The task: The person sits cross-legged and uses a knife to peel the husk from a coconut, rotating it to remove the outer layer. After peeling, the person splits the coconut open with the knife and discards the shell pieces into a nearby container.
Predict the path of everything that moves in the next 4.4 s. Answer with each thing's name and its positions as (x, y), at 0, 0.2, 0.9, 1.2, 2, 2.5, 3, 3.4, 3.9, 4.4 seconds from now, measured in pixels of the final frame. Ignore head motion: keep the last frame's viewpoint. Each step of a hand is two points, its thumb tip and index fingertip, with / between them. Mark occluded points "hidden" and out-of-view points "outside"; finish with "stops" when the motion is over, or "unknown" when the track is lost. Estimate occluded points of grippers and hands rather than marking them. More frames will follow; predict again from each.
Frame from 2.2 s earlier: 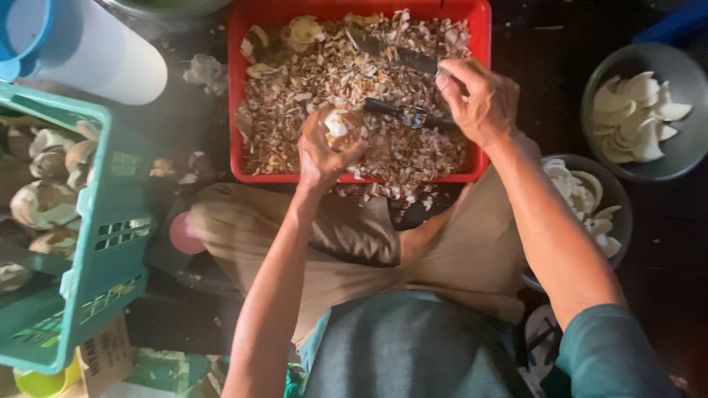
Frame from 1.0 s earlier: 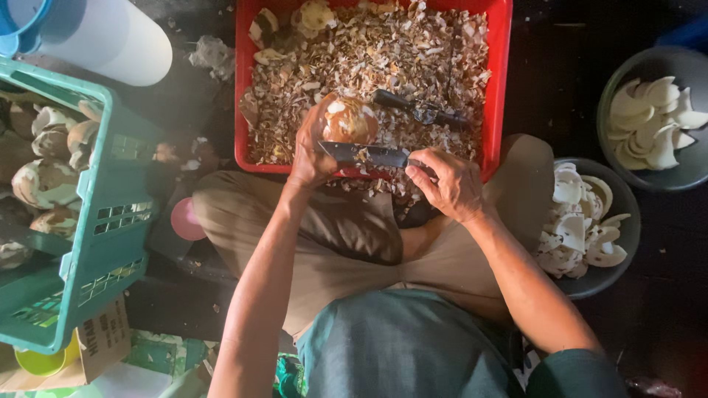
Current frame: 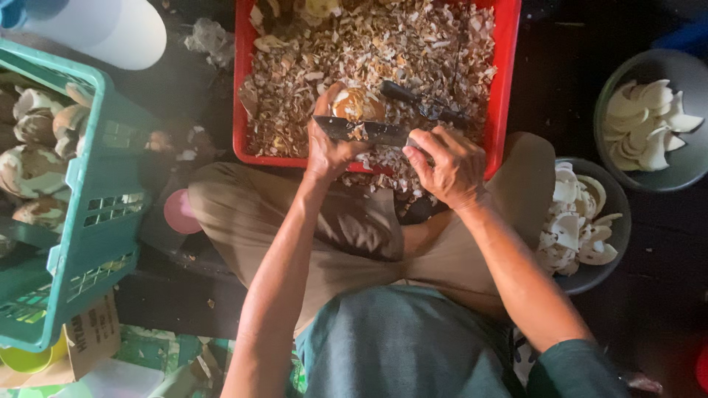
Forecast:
large knife with wooden handle: (394, 135) (389, 131) (390, 124) (382, 115) (395, 148) (389, 97) (395, 146) (387, 133) (406, 100) (391, 138)
left hand: (368, 142)/(340, 87) (370, 139)/(338, 83) (372, 132)/(341, 87) (367, 123)/(333, 80) (378, 143)/(342, 88) (374, 129)/(355, 97) (371, 129)/(342, 87) (374, 125)/(353, 93) (376, 137)/(350, 91) (379, 139)/(342, 88)
right hand: (405, 146)/(413, 139) (398, 143)/(406, 135) (401, 133)/(405, 130) (394, 127)/(401, 124) (412, 158)/(418, 154) (394, 113)/(399, 111) (408, 160)/(414, 152) (398, 146)/(404, 142) (415, 117)/(419, 122) (400, 153)/(409, 146)

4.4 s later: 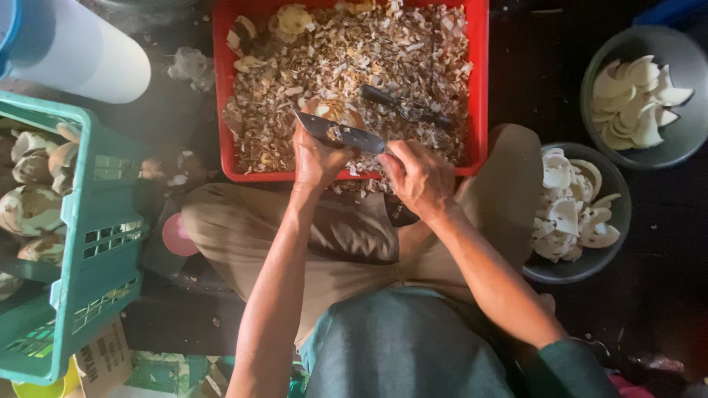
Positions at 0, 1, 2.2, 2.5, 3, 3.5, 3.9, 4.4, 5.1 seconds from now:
large knife with wooden handle: (371, 143) (354, 100) (369, 151) (366, 145) (368, 126) (378, 126) (369, 122) (356, 117) (401, 110)
left hand: (360, 144)/(319, 98) (355, 132)/(315, 95) (358, 131)/(313, 92) (355, 136)/(316, 105) (351, 137)/(312, 95) (357, 140)/(304, 97) (353, 134)/(325, 111) (351, 135)/(331, 102) (349, 156)/(323, 102)
right hand: (380, 157)/(389, 149) (362, 112)/(373, 120) (379, 164)/(386, 161) (376, 159)/(384, 156) (380, 139)/(384, 144) (392, 141)/(397, 145) (378, 138)/(387, 133) (370, 128)/(379, 128) (409, 126)/(412, 135)

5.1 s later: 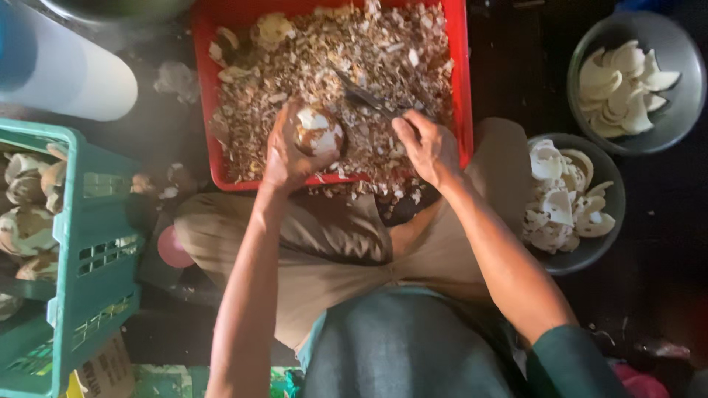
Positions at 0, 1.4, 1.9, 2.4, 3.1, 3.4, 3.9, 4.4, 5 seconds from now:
large knife with wooden handle: (387, 111) (349, 145) (331, 129) (386, 41) (354, 139) (344, 138) (377, 46) (409, 47) (409, 47)
left hand: (338, 159)/(308, 108) (341, 145)/(302, 106) (340, 140)/(313, 109) (335, 157)/(303, 96) (334, 150)/(314, 116) (338, 154)/(307, 106) (339, 154)/(305, 105) (328, 164)/(302, 97) (344, 160)/(311, 94)
right hand: (396, 125)/(400, 134) (367, 156)/(376, 148) (344, 137)/(357, 129) (401, 56)/(407, 50) (370, 149)/(376, 142) (355, 149)/(364, 139) (387, 64)/(393, 59) (391, 124)/(402, 102) (405, 100)/(402, 94)

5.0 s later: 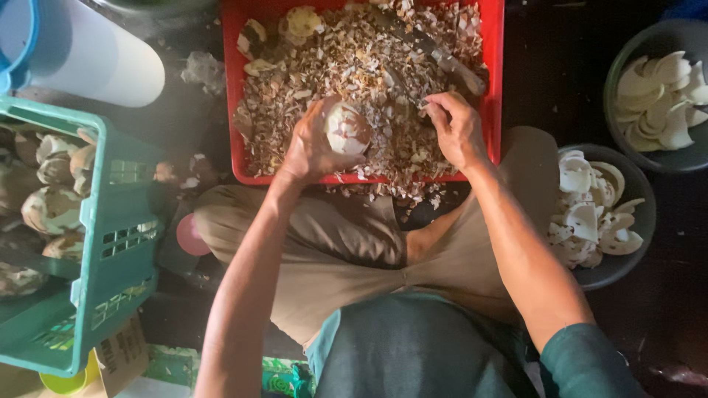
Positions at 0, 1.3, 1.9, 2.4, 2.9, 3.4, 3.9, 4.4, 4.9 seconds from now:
black peeler: (418, 104) (353, 103) (359, 120) (368, 124) (364, 122) (330, 128) (380, 119) (371, 116) (374, 118)
left hand: (366, 162)/(338, 95) (363, 136)/(319, 99) (373, 137)/(318, 98) (373, 142)/(321, 100) (365, 135)/(325, 102) (367, 140)/(329, 105) (368, 146)/(339, 102) (369, 145)/(342, 108) (374, 157)/(337, 105)
right hand: (430, 106)/(428, 100) (355, 116)/(357, 117) (362, 124)/(359, 118) (365, 122)/(363, 115) (366, 131)/(363, 121) (339, 122)/(338, 121) (379, 121)/(376, 129) (360, 118)/(356, 117) (367, 120)/(363, 121)

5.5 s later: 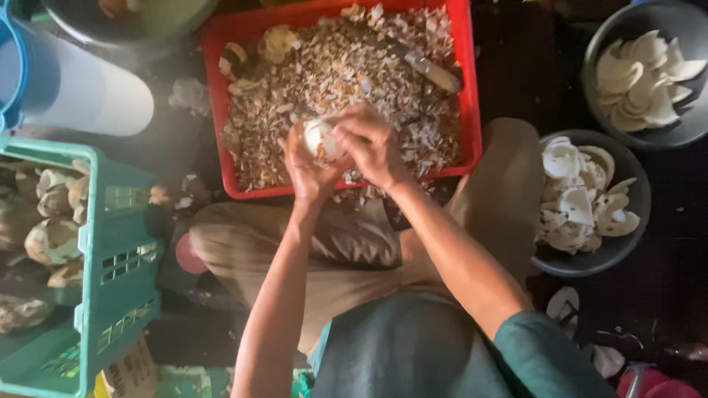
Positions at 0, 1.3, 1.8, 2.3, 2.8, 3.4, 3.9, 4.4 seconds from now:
black peeler: (336, 126) (309, 130) (328, 126) (316, 125) (369, 119) (380, 120) (333, 113) (343, 123)
left hand: (352, 155)/(314, 127) (350, 150)/(298, 113) (352, 160)/(307, 124) (350, 162)/(310, 115) (346, 173)/(299, 97) (349, 152)/(297, 110) (347, 155)/(305, 112) (347, 154)/(308, 107)
right hand: (339, 130)/(335, 125) (322, 130)/(319, 121) (335, 130)/(331, 125) (331, 129)/(328, 122) (369, 127)/(366, 124) (381, 123)/(378, 122) (328, 119)/(326, 121) (341, 126)/(337, 117)

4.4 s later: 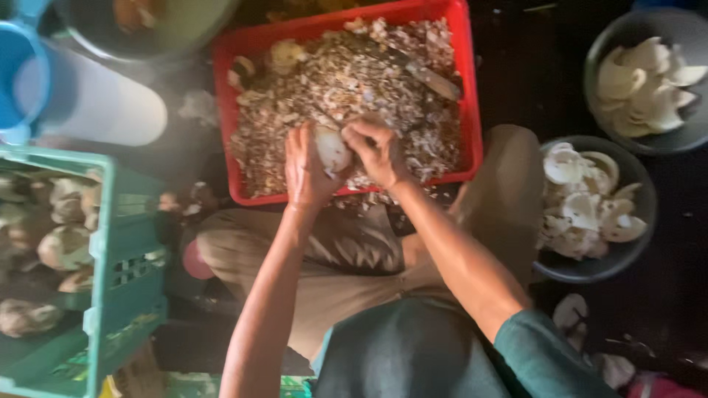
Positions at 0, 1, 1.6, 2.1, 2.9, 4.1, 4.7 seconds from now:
black peeler: (346, 130) (345, 136) (327, 142) (328, 143) (332, 141) (338, 124) (337, 147)
left hand: (350, 160)/(312, 115) (357, 168)/(314, 121) (351, 154)/(315, 117) (346, 147)/(319, 132) (354, 159)/(314, 119) (356, 156)/(321, 127) (349, 159)/(315, 136)
right hand: (344, 133)/(340, 125) (349, 142)/(346, 141) (337, 138)/(335, 136) (340, 148)/(338, 145) (343, 134)/(344, 137) (336, 138)/(335, 134) (345, 148)/(342, 142)

